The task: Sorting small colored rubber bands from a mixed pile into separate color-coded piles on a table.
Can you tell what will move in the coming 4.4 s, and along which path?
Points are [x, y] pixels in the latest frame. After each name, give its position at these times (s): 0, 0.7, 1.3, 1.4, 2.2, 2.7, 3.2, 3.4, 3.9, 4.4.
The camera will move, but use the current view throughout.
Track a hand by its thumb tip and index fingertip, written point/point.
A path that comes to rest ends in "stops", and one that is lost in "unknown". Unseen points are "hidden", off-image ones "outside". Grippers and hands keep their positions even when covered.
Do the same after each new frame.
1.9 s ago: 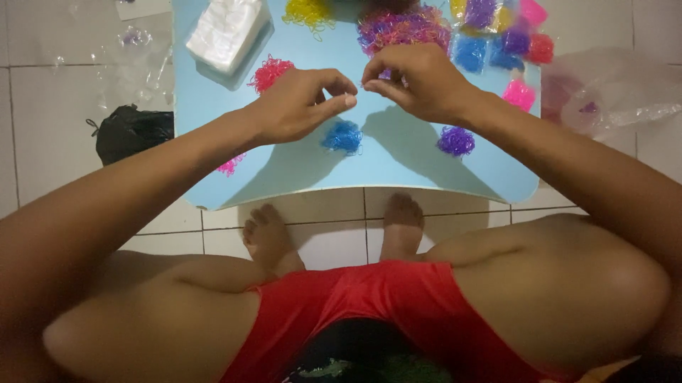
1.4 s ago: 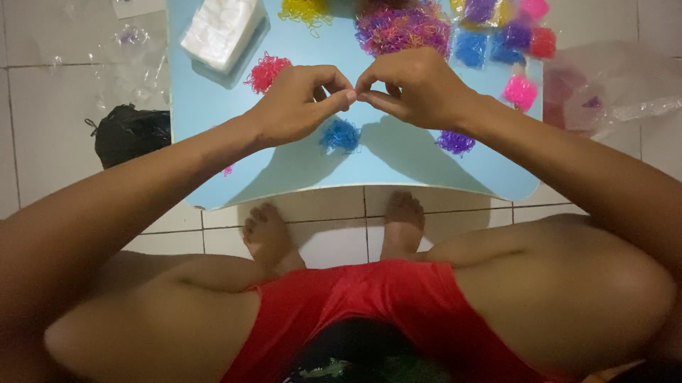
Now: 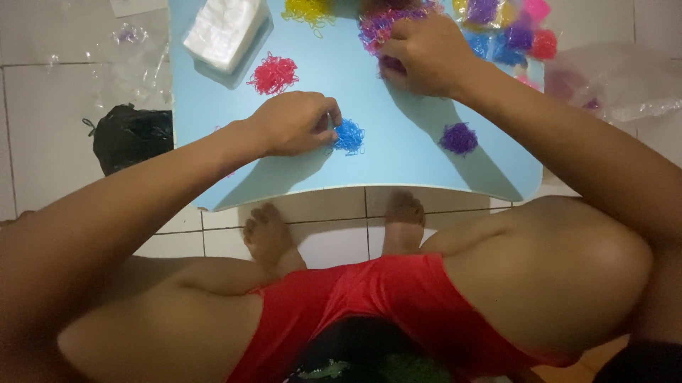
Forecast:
red rubber band: hidden hidden hidden hidden hidden [358, 83] [336, 87] hidden hidden hidden
left hand: [330, 134]/[331, 122] [329, 135]/[331, 124] [329, 133]/[330, 121] [329, 133]/[329, 122] [331, 134]/[330, 125] [342, 101]/[334, 99] [325, 91]/[323, 90] [280, 68]/[277, 58] [290, 70]/[294, 48] [295, 95]/[301, 73]
right hand: [388, 60]/[386, 53] [392, 60]/[385, 55] [410, 60]/[393, 55] [396, 63]/[392, 54] [386, 68]/[380, 63] [366, 83]/[366, 79] [358, 86]/[359, 84] [376, 64]/[375, 64] [398, 54]/[386, 44] [382, 64]/[384, 58]

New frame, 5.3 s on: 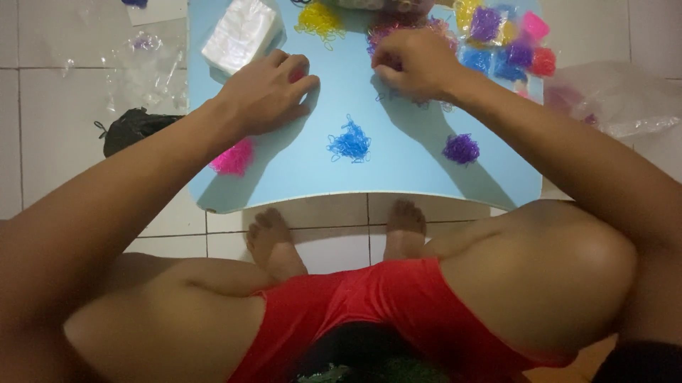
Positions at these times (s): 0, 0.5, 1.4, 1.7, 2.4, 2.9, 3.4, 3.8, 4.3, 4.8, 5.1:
left hand: [305, 101]/[309, 80] [306, 101]/[314, 79] [304, 99]/[312, 67] [361, 180]/[380, 127] [352, 154]/[367, 138] [350, 156]/[368, 139] [352, 154]/[366, 137] [353, 155]/[367, 137] [355, 153]/[368, 134] [343, 164]/[371, 110] [341, 161]/[362, 117]
right hand: [385, 70]/[378, 66] [373, 77]/[361, 72] [370, 45]/[341, 24] [419, 41]/[403, 39] [428, 100]/[428, 96] [424, 98]/[423, 94] [427, 95]/[425, 92] [423, 101]/[424, 92] [424, 91]/[424, 87] [407, 105]/[405, 103] [378, 115]/[370, 114]

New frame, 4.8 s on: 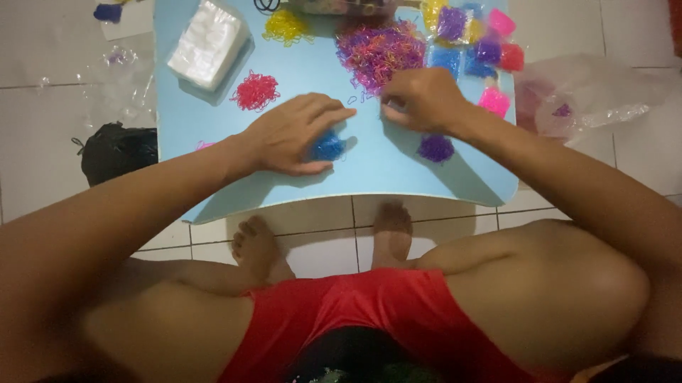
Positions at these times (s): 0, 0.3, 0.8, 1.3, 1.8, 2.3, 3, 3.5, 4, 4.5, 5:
left hand: [328, 165]/[352, 110] [326, 161]/[344, 116] [329, 165]/[347, 125] [324, 172]/[351, 158] [326, 172]/[348, 155] [325, 172]/[349, 155] [325, 173]/[349, 154] [358, 134]/[364, 105] [351, 131]/[355, 111] [342, 130]/[356, 111] [340, 116]/[347, 113]
right hand: [389, 102]/[387, 100] [361, 114]/[353, 113] [376, 106]/[367, 107] [368, 103]/[358, 109] [412, 128]/[405, 138] [422, 169]/[421, 136] [395, 110]/[392, 107] [393, 90]/[393, 89] [423, 69]/[421, 67] [442, 97]/[431, 94] [439, 84]/[431, 78]

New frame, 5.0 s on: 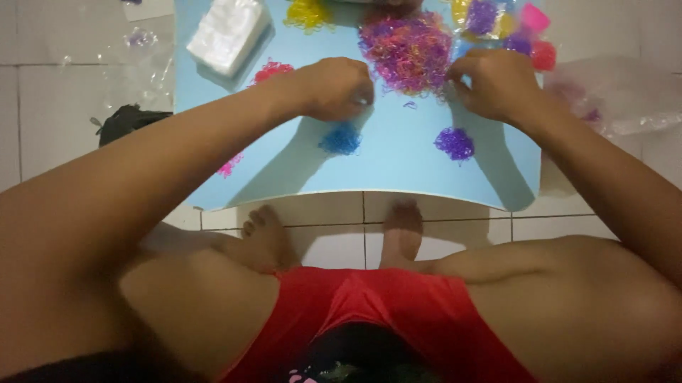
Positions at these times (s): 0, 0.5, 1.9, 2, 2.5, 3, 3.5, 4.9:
pink rubber band: hidden hidden [379, 73] [373, 77] [239, 129] hidden hidden hidden
left hand: [358, 107]/[365, 104] [347, 155]/[358, 100] [366, 95]/[365, 83] [370, 88]/[365, 82] [235, 127]/[233, 117] [263, 111]/[229, 110] [255, 184]/[272, 142] [320, 149]/[309, 129]
right hand: [462, 80]/[454, 74] [429, 83]/[429, 79] [386, 76]/[387, 74] [376, 80]/[377, 78] [391, 91]/[385, 82] [399, 91]/[392, 85] [416, 78]/[409, 74] [401, 65]/[400, 51]

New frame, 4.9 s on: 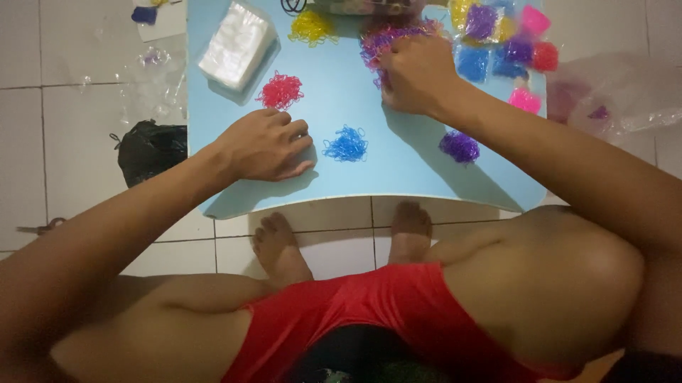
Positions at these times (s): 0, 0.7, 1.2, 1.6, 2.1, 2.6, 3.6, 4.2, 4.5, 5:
left hand: [311, 161]/[300, 142] [311, 158]/[298, 140] [312, 157]/[299, 140] [311, 156]/[298, 141] [317, 152]/[298, 140] [318, 153]/[301, 139] [313, 140]/[299, 131] [317, 140]/[299, 134] stops
right hand: [388, 76]/[385, 62] [400, 61]/[394, 58] [395, 73]/[391, 68] [399, 70]/[399, 66] [400, 73]/[392, 74] [391, 72]/[391, 68] [396, 73]/[395, 67] [404, 55]/[404, 54] [413, 57]/[415, 57] [417, 50]/[423, 53]

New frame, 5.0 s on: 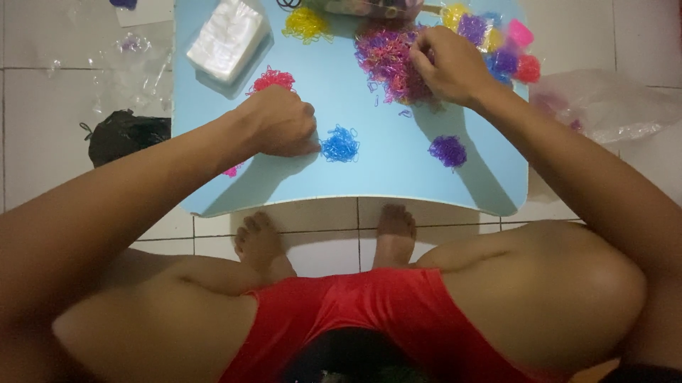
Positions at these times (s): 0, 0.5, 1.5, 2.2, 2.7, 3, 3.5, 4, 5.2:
left hand: [315, 141]/[294, 130] [318, 141]/[295, 126] [382, 77]/[380, 77] [381, 85]/[378, 91] [379, 78]/[377, 89] [296, 72]/[288, 67] [258, 74]/[262, 71] [286, 90]/[289, 75] [281, 108]/[290, 81]
right hand: [416, 53]/[421, 57] [420, 63]/[426, 57] [396, 67]/[391, 73] [390, 74]/[391, 68] [392, 70]/[389, 71] [397, 74]/[393, 68] [399, 77]/[397, 74] [397, 76]/[396, 73] [445, 112]/[437, 103]

